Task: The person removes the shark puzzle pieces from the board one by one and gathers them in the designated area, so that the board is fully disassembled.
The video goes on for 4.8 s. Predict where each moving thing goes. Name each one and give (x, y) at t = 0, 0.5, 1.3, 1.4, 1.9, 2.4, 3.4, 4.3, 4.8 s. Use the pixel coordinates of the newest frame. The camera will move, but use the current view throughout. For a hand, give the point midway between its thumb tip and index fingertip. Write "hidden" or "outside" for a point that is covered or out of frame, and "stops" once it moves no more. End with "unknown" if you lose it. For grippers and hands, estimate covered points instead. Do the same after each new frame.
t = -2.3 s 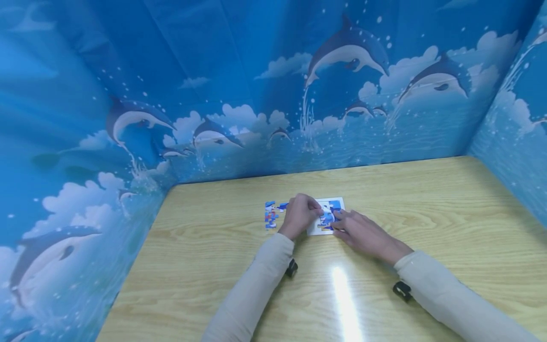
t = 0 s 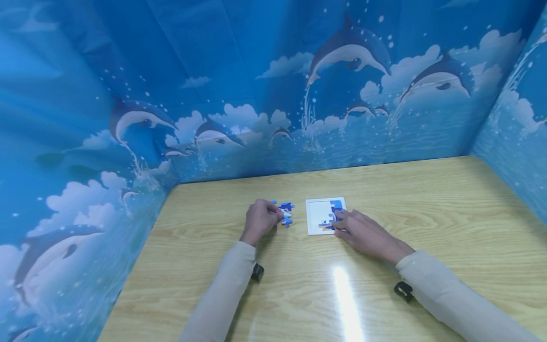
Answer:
blue and orange edge puzzle piece: (327, 226) (327, 226) (327, 226) (327, 226) (327, 226) (329, 226) (328, 225) (306, 224) (291, 227)
left hand: (281, 215) (281, 214) (287, 212) (291, 212) (316, 221) (324, 225) (323, 225) (299, 220) (284, 224)

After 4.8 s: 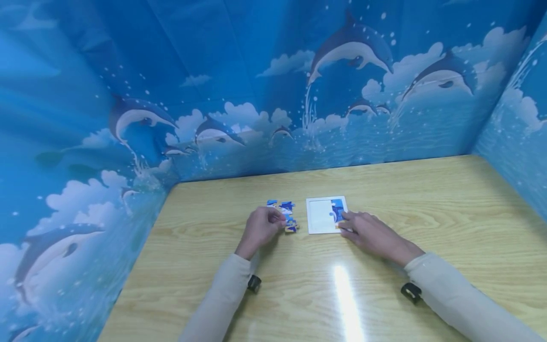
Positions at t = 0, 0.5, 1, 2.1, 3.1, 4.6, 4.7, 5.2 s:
light blue corner puzzle piece: (338, 203) (338, 203) (338, 203) (338, 203) (340, 204) (331, 203) (328, 202) (312, 200)
left hand: (285, 223) (282, 226) (283, 226) (321, 211) (335, 209) (327, 204) (324, 204) (307, 201)

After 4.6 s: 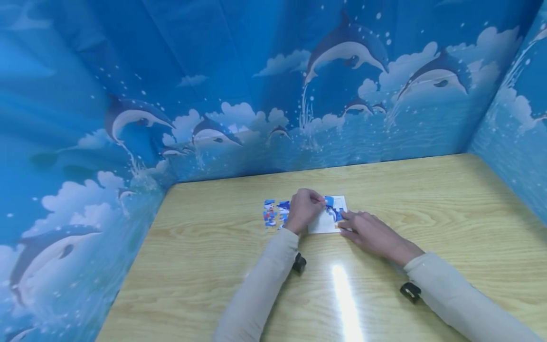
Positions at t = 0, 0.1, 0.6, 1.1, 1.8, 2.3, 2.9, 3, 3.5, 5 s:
light blue corner puzzle piece: (328, 202) (325, 201) (309, 199) (298, 201) stops
left hand: (324, 204) (322, 203) (305, 201) (295, 203) (294, 207) (293, 206) (313, 209) (321, 212) (331, 215) (331, 213)

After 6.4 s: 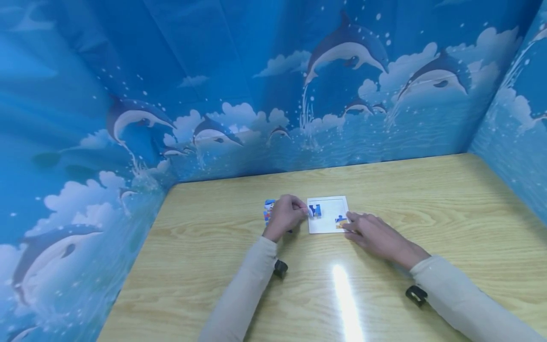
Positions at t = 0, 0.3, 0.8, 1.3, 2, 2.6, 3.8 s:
dark blue edge puzzle piece: (315, 211) (305, 211) (300, 214) (300, 216) (301, 217) hidden (300, 216)
left hand: (306, 212) (298, 212) (292, 215) (293, 216) (296, 213) (325, 221) (337, 220)

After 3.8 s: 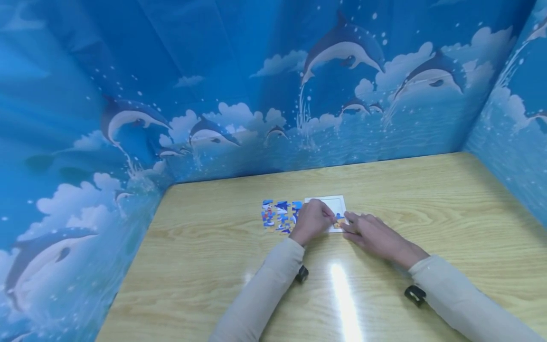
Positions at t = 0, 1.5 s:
orange corner puzzle piece: (339, 223) (302, 228)
left hand: (335, 220) (297, 224)

